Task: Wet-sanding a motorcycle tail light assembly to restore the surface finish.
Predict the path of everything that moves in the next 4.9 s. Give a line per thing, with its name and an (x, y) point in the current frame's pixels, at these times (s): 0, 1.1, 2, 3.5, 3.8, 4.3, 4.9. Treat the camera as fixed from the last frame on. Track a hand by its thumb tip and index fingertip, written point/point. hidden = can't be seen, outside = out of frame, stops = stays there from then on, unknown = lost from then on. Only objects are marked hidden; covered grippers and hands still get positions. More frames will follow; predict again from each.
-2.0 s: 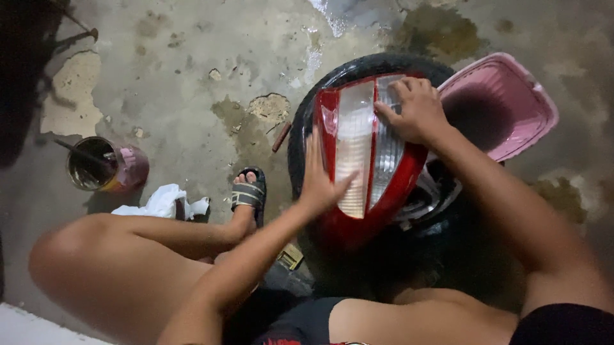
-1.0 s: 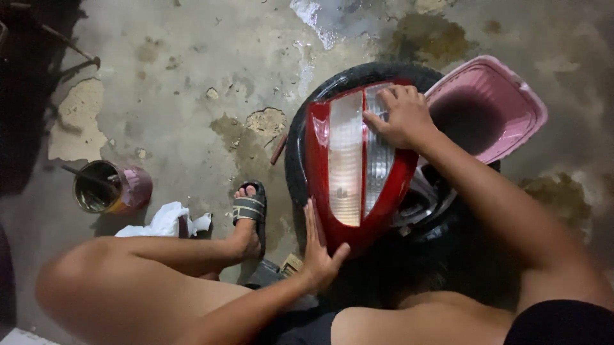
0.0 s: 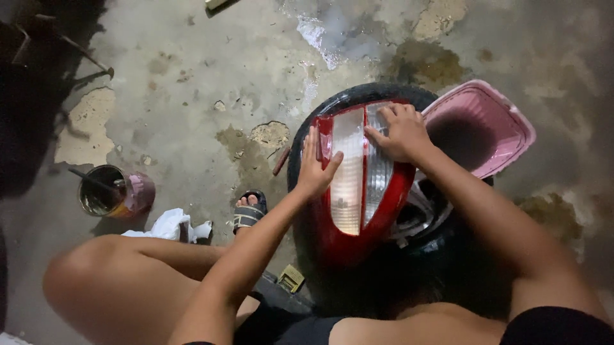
small sandpaper piece: hidden (317, 191) (318, 128) (321, 125) (321, 144) (316, 128) (318, 122)
left hand: (342, 157)/(315, 129) (357, 216)/(323, 172) (354, 146)/(334, 121) (358, 141)/(332, 117) (357, 175)/(333, 137) (352, 143)/(329, 120) (356, 131)/(330, 115)

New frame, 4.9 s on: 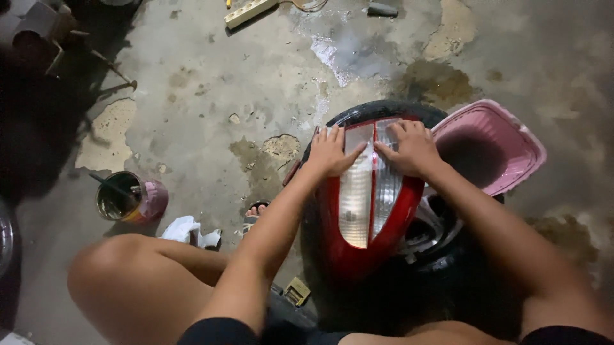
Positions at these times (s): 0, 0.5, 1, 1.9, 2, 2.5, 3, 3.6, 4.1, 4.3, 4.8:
small sandpaper piece: (328, 136) (333, 166) (328, 136) (331, 146) (333, 159) (327, 134) (334, 166) (332, 153) (334, 153) (329, 134) (336, 179)
left hand: (365, 146)/(341, 130) (371, 200)/(344, 160) (366, 150)/(342, 131) (367, 171)/(343, 140) (369, 196)/(346, 154) (363, 147)/(340, 129) (369, 202)/(348, 159) (367, 182)/(343, 148) (368, 179)/(346, 146) (366, 143)/(342, 128) (372, 219)/(347, 172)

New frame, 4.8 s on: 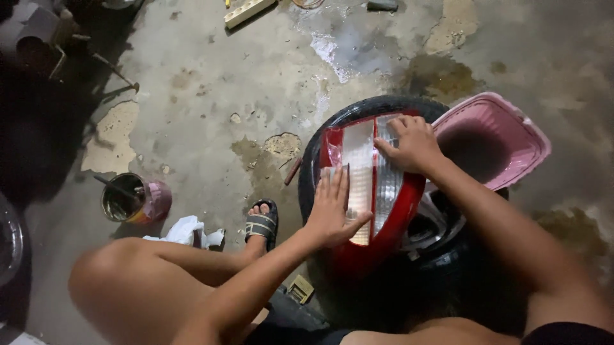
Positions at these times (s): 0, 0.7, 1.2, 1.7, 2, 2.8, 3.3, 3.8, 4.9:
small sandpaper piece: (335, 177) (328, 145) (335, 171) (331, 142) (332, 167) (333, 163) (331, 138) (333, 162) (332, 155)
left hand: (372, 217)/(346, 170) (363, 161)/(340, 137) (371, 202)/(346, 162) (367, 158)/(342, 134) (371, 201)/(344, 160) (370, 195)/(344, 156) (366, 151)/(344, 131) (371, 192)/(344, 153) (365, 183)/(343, 148)
right hand: (377, 141)/(389, 126) (378, 142)/(390, 128) (379, 142)/(390, 127) (378, 142)/(389, 127) (378, 142)/(389, 126) (378, 141)/(390, 126) (379, 143)/(390, 127) (381, 143)/(391, 127) (447, 136)/(450, 137)

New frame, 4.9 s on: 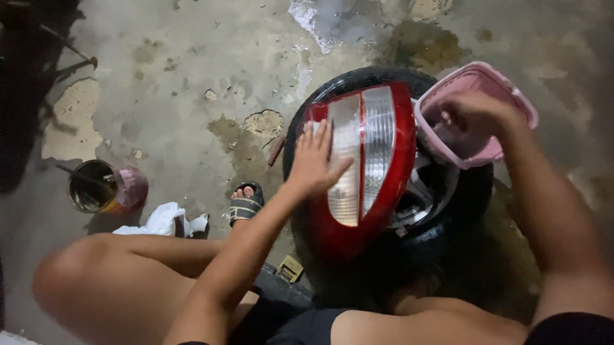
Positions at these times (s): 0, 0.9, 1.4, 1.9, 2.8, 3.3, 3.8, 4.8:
small sandpaper piece: (318, 133) (314, 113) (319, 124) (310, 147) (309, 130) (308, 121) hidden hidden
left hand: (353, 162)/(330, 126) (350, 126)/(327, 106) (354, 141)/(330, 115) (350, 157)/(313, 132) (352, 191)/(312, 158) (343, 134)/(310, 106) (349, 167)/(312, 134) (351, 195)/(315, 162)
right hand: (435, 110)/(439, 111) (362, 124)/(369, 114) stops

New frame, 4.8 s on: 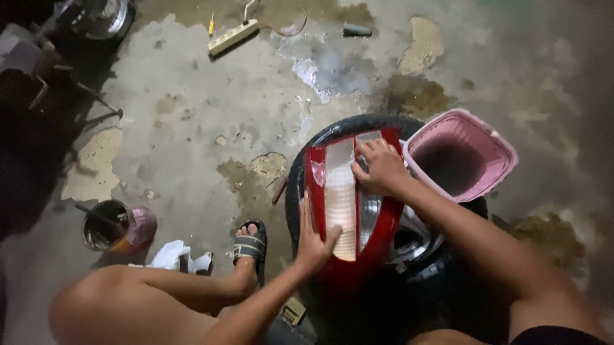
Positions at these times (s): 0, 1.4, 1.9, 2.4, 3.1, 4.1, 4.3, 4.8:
left hand: (344, 228)/(310, 197) (337, 232)/(304, 197) (333, 185)/(304, 160) (340, 228)/(309, 184) (329, 209)/(303, 173) (331, 215)/(302, 178) (334, 275)/(303, 219) (331, 246)/(302, 203)

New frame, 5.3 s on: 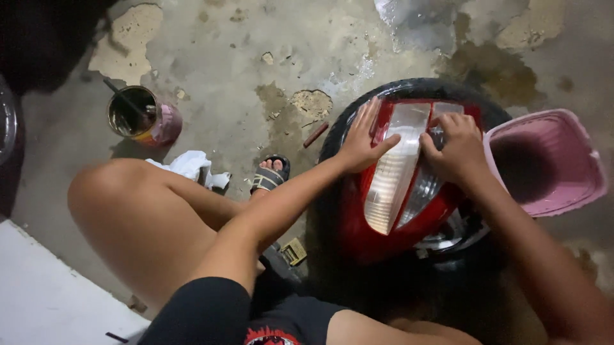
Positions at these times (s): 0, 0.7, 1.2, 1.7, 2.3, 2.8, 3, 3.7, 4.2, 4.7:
small sandpaper piece: hidden (370, 117) (374, 112) (373, 144) (376, 143) (379, 111) (377, 151) (382, 167) (391, 124) (416, 133)
left hand: (399, 143)/(378, 101) (406, 155)/(381, 104) (412, 135)/(386, 108) (395, 187)/(384, 140) (396, 190)/(389, 139) (414, 137)/(392, 107) (402, 198)/(392, 146) (410, 223)/(396, 163) (427, 167)/(406, 119) (450, 174)/(432, 129)
right hand: (424, 138)/(433, 129) (420, 137)/(431, 128) (420, 139)/(429, 131) (416, 140)/(424, 133) (421, 140)/(428, 133) (423, 137)/(431, 132) (421, 139)/(429, 132) (425, 140)/(432, 133) (430, 134)/(435, 129) (487, 109)/(482, 113)

